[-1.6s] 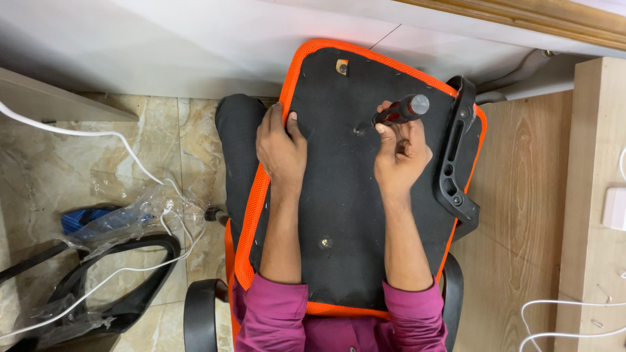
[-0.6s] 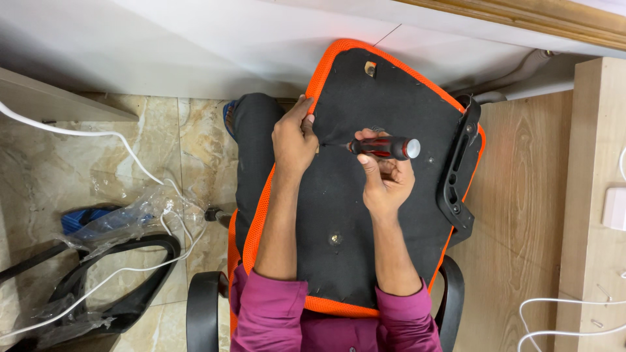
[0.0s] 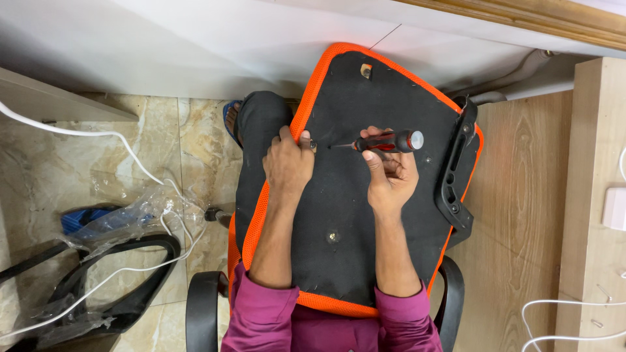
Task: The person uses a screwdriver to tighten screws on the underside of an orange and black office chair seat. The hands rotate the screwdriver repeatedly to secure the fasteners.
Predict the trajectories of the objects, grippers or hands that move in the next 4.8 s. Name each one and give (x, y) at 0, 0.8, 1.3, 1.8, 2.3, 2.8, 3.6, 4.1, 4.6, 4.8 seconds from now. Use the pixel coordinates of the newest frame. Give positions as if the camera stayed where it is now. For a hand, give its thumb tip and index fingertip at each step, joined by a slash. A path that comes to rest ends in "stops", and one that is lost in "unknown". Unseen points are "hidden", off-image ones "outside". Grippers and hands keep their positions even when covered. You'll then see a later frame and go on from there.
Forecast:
left hand: (308, 132)/(289, 133) (307, 124)/(303, 124) (313, 157)/(326, 131) (314, 151)/(330, 135) (318, 145)/(328, 139) (327, 140)/(328, 139) (336, 144)/(329, 139) (330, 143)/(325, 142) (334, 144)/(327, 140) (335, 142)/(331, 140)
right hand: (366, 151)/(384, 130) (360, 153)/(396, 125) (368, 145)/(408, 121) (355, 142)/(387, 122) (352, 141)/(374, 127) (355, 140)/(380, 125) (374, 142)/(401, 124) (363, 147)/(395, 125) (367, 148)/(404, 126) (377, 145)/(415, 124)

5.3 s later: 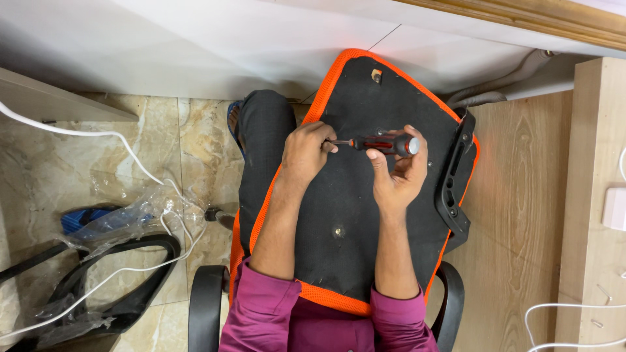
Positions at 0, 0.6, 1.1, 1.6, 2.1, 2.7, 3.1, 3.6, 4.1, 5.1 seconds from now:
left hand: (337, 142)/(330, 139) (331, 142)/(334, 140) (331, 142)/(334, 140) (332, 141)/(332, 140) (331, 140)/(335, 142) (331, 145)/(338, 142) (334, 145)/(334, 142) (323, 144)/(332, 140) (321, 146)/(333, 139) (327, 141)/(333, 140)
right hand: (367, 152)/(405, 128) (367, 151)/(391, 127) (376, 149)/(402, 132) (372, 144)/(404, 125) (377, 150)/(403, 132) (384, 152)/(417, 134) (388, 153)/(419, 129) (384, 154)/(418, 138) (377, 155)/(395, 144) (371, 160)/(413, 138)

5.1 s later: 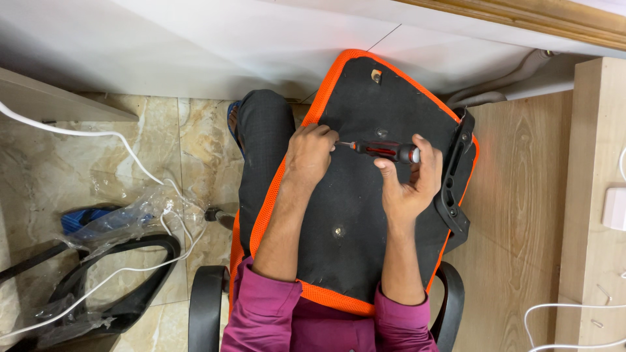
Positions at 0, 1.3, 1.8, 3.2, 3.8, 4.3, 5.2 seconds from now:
red and black screwdriver: (380, 150) (384, 155) (384, 153) (377, 159) (381, 156) (384, 154) (374, 163)
right hand: (372, 160)/(414, 138) (391, 152)/(417, 133) (387, 154)/(413, 140) (384, 168)/(399, 152) (391, 157)/(409, 148) (395, 162)/(414, 142) (382, 173)/(393, 158)

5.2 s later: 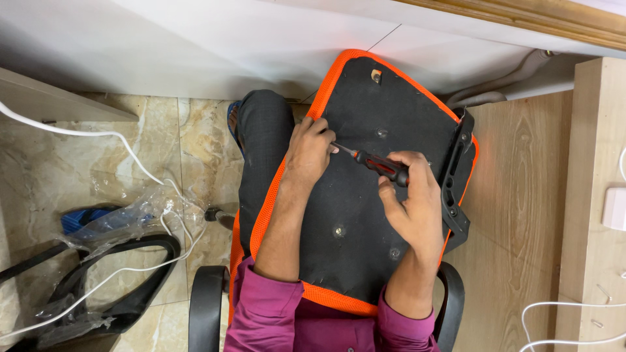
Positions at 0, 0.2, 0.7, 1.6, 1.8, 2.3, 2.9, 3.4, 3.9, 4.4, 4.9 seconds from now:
red and black screwdriver: (375, 163) (381, 158) (382, 150) (384, 154) (383, 153) (382, 156) (378, 157) (381, 157) (381, 155) (384, 152) (386, 152)
left hand: (335, 145)/(333, 138) (336, 145)/(334, 139) (319, 143)/(332, 135) (330, 142)/(336, 139) (336, 144)/(335, 142) (335, 143)/(333, 138) (323, 144)/(337, 138) (335, 143)/(336, 140) stops
right hand: (382, 173)/(394, 158) (392, 161)/(414, 144) (386, 157)/(414, 139) (398, 153)/(413, 147) (399, 164)/(412, 145) (401, 160)/(410, 148) (382, 168)/(406, 145) (391, 163)/(410, 142) (387, 166)/(409, 137) (400, 159)/(417, 136) (398, 156)/(421, 134)

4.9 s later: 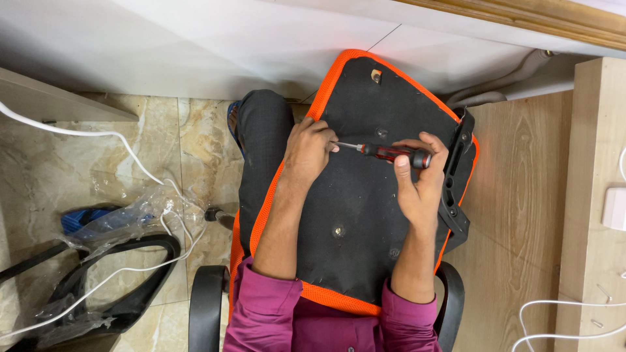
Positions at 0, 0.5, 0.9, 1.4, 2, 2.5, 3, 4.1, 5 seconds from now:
right hand: (398, 156)/(421, 135) (393, 162)/(411, 145) (395, 160)/(411, 150) (388, 160)/(407, 149) (382, 160)/(415, 136) (390, 159)/(417, 138) (386, 163)/(417, 138) (400, 159)/(415, 142) (407, 165)/(409, 149)

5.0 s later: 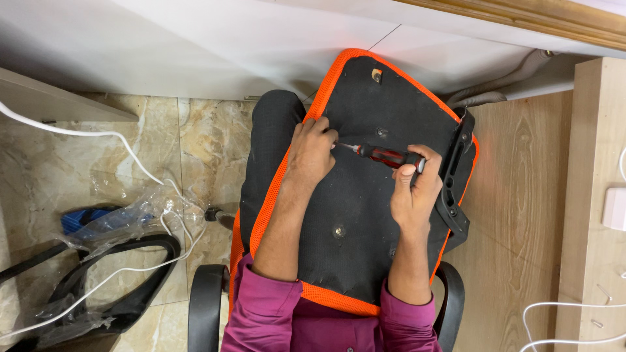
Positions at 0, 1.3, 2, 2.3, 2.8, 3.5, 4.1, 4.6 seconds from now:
left hand: (326, 146)/(334, 138) (335, 144)/(333, 140) (339, 145)/(339, 143) (339, 143)/(338, 141) (332, 145)/(339, 142) stops
right hand: (406, 164)/(409, 148) (395, 170)/(403, 156) (385, 167)/(403, 152) (385, 159)/(418, 141) (382, 172)/(396, 163) (385, 167)/(406, 150) (402, 159)/(413, 158) (385, 167)/(407, 151)

